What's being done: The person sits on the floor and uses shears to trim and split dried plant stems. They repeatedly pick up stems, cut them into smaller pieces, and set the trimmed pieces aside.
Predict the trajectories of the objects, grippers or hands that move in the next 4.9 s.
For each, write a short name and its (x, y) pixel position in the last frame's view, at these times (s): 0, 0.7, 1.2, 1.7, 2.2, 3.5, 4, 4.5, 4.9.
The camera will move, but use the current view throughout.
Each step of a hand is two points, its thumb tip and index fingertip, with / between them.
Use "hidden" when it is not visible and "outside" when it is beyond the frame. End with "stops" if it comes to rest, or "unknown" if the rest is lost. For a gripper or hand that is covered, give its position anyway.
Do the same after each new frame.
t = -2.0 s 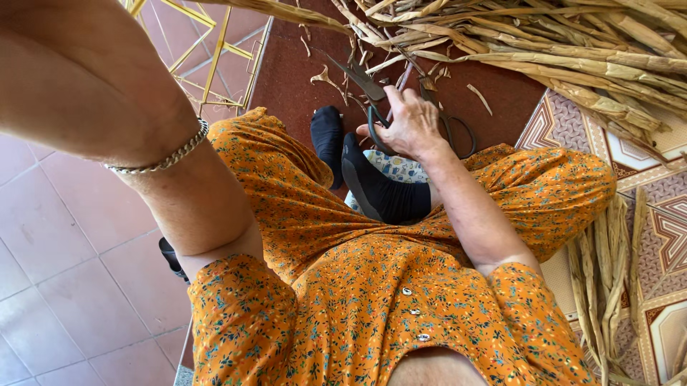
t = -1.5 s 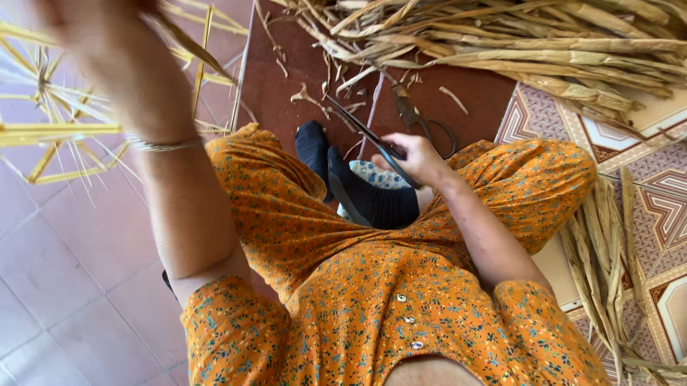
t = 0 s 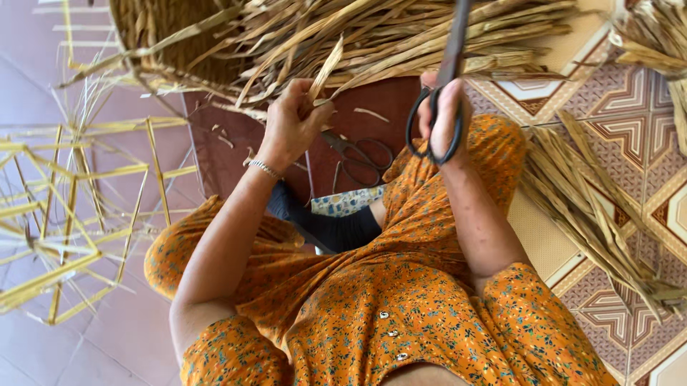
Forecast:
large black-handled shears: (447, 77) (514, 68) (457, 67) (455, 69) (455, 73) (483, 57) (459, 65) (440, 70) (440, 72)
bunch of dried plant stems: (313, 94) (370, 64) (410, 42) (402, 52) (409, 53) (397, 119) (396, 55) (380, 55) (378, 51)
left hand: (326, 106)/(313, 92) outside (425, 42)/(427, 42) (410, 53)/(418, 64) (426, 51)/(425, 63) (407, 142)/(401, 130) (422, 46)/(424, 37) (405, 44)/(406, 38) (404, 41)/(406, 36)
right hand: (459, 83)/(425, 81) (528, 72)/(489, 61) (462, 80)/(444, 64) (457, 82)/(440, 69) (453, 85)/(435, 86) (445, 75)/(461, 55) (429, 88)/(434, 74) (441, 84)/(425, 76) (436, 89)/(426, 79)

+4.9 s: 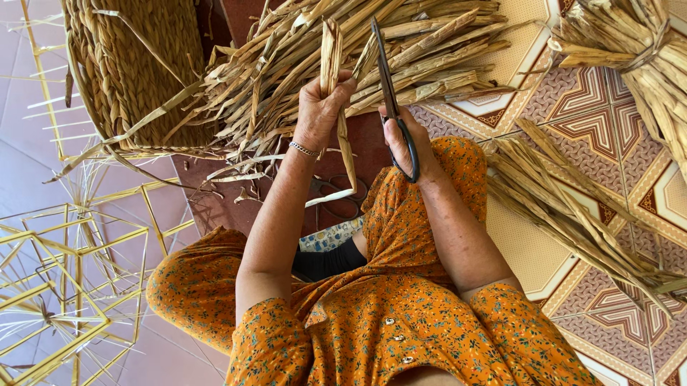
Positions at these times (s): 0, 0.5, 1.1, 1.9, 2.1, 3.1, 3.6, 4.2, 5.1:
large black-handled shears: (392, 105) (391, 109) (391, 109) (385, 113) (381, 113) (380, 114) (380, 119) (393, 110) (440, 97)
bunch of dried plant stems: (331, 96) (333, 95) (331, 98) (334, 101) (329, 98) (330, 96) (333, 99) (334, 108) (357, 86)
left hand: (352, 84)/(354, 79) (353, 83)/(357, 82) (352, 86)/(355, 85) (357, 86)/(360, 84) (352, 82)/(352, 79) (353, 77)/(356, 76) (354, 81)/(359, 82) (358, 93)/(362, 99) (386, 69)/(379, 63)
right hand: (389, 121)/(382, 112) (391, 121)/(381, 127) (394, 121)/(379, 124) (391, 129)/(376, 112) (384, 130)/(375, 114) (382, 133)/(370, 116) (384, 131)/(374, 127) (396, 125)/(378, 125) (442, 103)/(421, 96)

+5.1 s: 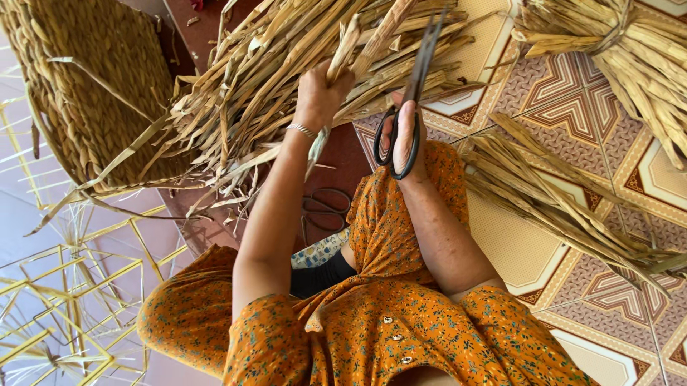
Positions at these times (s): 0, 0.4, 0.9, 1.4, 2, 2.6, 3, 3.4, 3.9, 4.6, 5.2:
large black-handled shears: (411, 96) (388, 99) (380, 104) (368, 114) (455, 101) (418, 95) (378, 104) (358, 114) (354, 119) (417, 103) (461, 104)
bunch of dried plant stems: (327, 94) (309, 119) (307, 123) (318, 108) (335, 118) (320, 150) (333, 122) (298, 116) (301, 117) (304, 126) (350, 125)
left hand: (354, 74)/(347, 69) (331, 114)/(333, 113) (327, 117)/(328, 118) (337, 89)/(343, 96) (360, 106)/(352, 98) (340, 154)/(338, 146) (357, 109)/(354, 101) (312, 87)/(324, 97) (324, 98)/(326, 97) (332, 106)/(328, 101) (374, 114)/(363, 99)
right hand: (412, 103)/(393, 97) (386, 115)/(375, 101) (376, 117)/(372, 109) (364, 126)/(361, 127) (461, 114)/(432, 94) (377, 113)/(389, 94) (343, 138)/(358, 113) (357, 137)/(351, 111) (353, 140)/(351, 119) (423, 127)/(397, 103) (463, 114)/(440, 96)

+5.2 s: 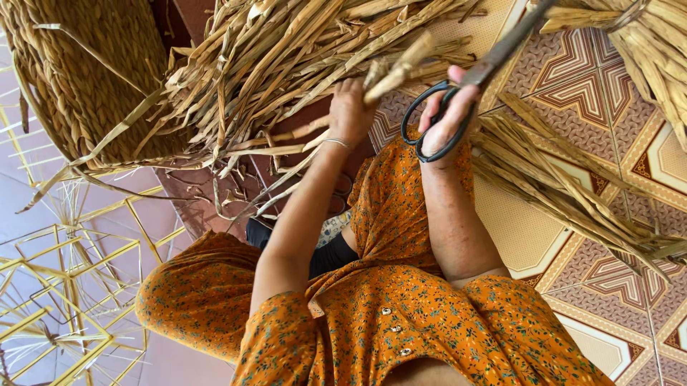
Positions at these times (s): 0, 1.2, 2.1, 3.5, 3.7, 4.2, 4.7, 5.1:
large black-handled shears: (472, 79) (371, 93) (441, 79) (389, 80) (381, 86) (382, 82) (468, 76) (443, 70)
bunch of dried plant stems: (354, 102) (314, 92) (319, 104) (315, 93) (325, 86) (327, 93) (342, 76) (344, 66)
left hand: (379, 91)/(368, 74) (341, 67)/(344, 75) (349, 92)/(335, 74) (338, 69)/(340, 64) (349, 60)/(352, 61) (353, 73)/(356, 78) (377, 55)/(365, 38) (376, 47)/(366, 41)
right hand: (475, 90)/(451, 71) (368, 108)/(367, 106) (454, 93)/(414, 74) (385, 100)/(383, 92) (375, 104)/(377, 95) (383, 98)/(374, 91) (479, 88)/(442, 68) (444, 81)/(419, 70)

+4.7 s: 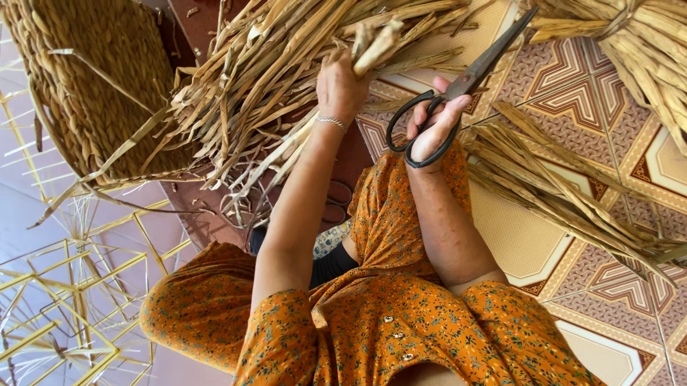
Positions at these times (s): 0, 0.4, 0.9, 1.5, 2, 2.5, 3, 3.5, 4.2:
large black-handled shears: (459, 88) (435, 83) (394, 88) (440, 87) (481, 96) (399, 91) (396, 90) (372, 101) (374, 96)
bunch of dried plant stems: (338, 91) (340, 81) (318, 106) (313, 102) (346, 132) (306, 114) (306, 127) (309, 109) (293, 124)
left hand: (371, 70)/(359, 55) (370, 62)/(360, 57) (345, 99)/(346, 94) (342, 87)/(335, 76) (388, 105)/(388, 96) (332, 108)/(329, 96) (333, 119)/(329, 106) (334, 90)/(335, 85) (320, 108)/(313, 97)
right hand: (470, 99)/(434, 80) (435, 93)/(412, 83) (391, 104)/(385, 86) (447, 107)/(412, 90) (487, 113)/(458, 84) (402, 110)/(391, 83) (392, 110)/(390, 81) (376, 120)/(366, 96) (359, 107)/(361, 106)

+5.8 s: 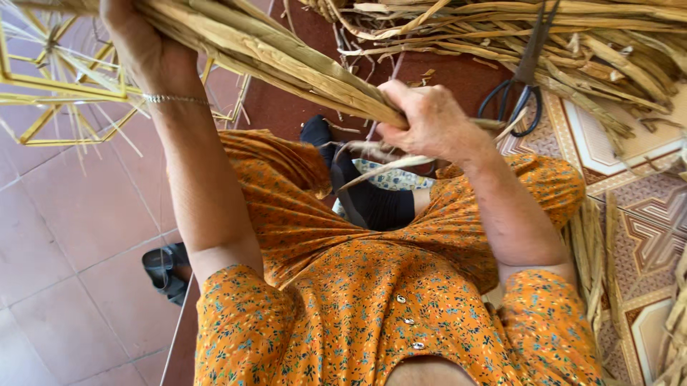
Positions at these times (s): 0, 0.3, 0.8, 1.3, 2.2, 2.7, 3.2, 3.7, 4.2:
small rusty scissors: (419, 148) (419, 148) (419, 148) (419, 148) (421, 139) (436, 109) (434, 96) (459, 84) (449, 87)
bunch of dried plant stems: (290, 64) (385, 58) (425, 94) (347, 66) (318, 64) (357, 76) (367, 82) (373, 79) (370, 76)
right hand: (383, 121)/(381, 102) (457, 67)/(459, 60) (417, 87)/(423, 82) (586, 28)/(604, 24) (425, 157)/(434, 135) (426, 135)/(426, 88) (419, 114)/(427, 83) (430, 105)/(461, 61) (419, 110)/(449, 67)

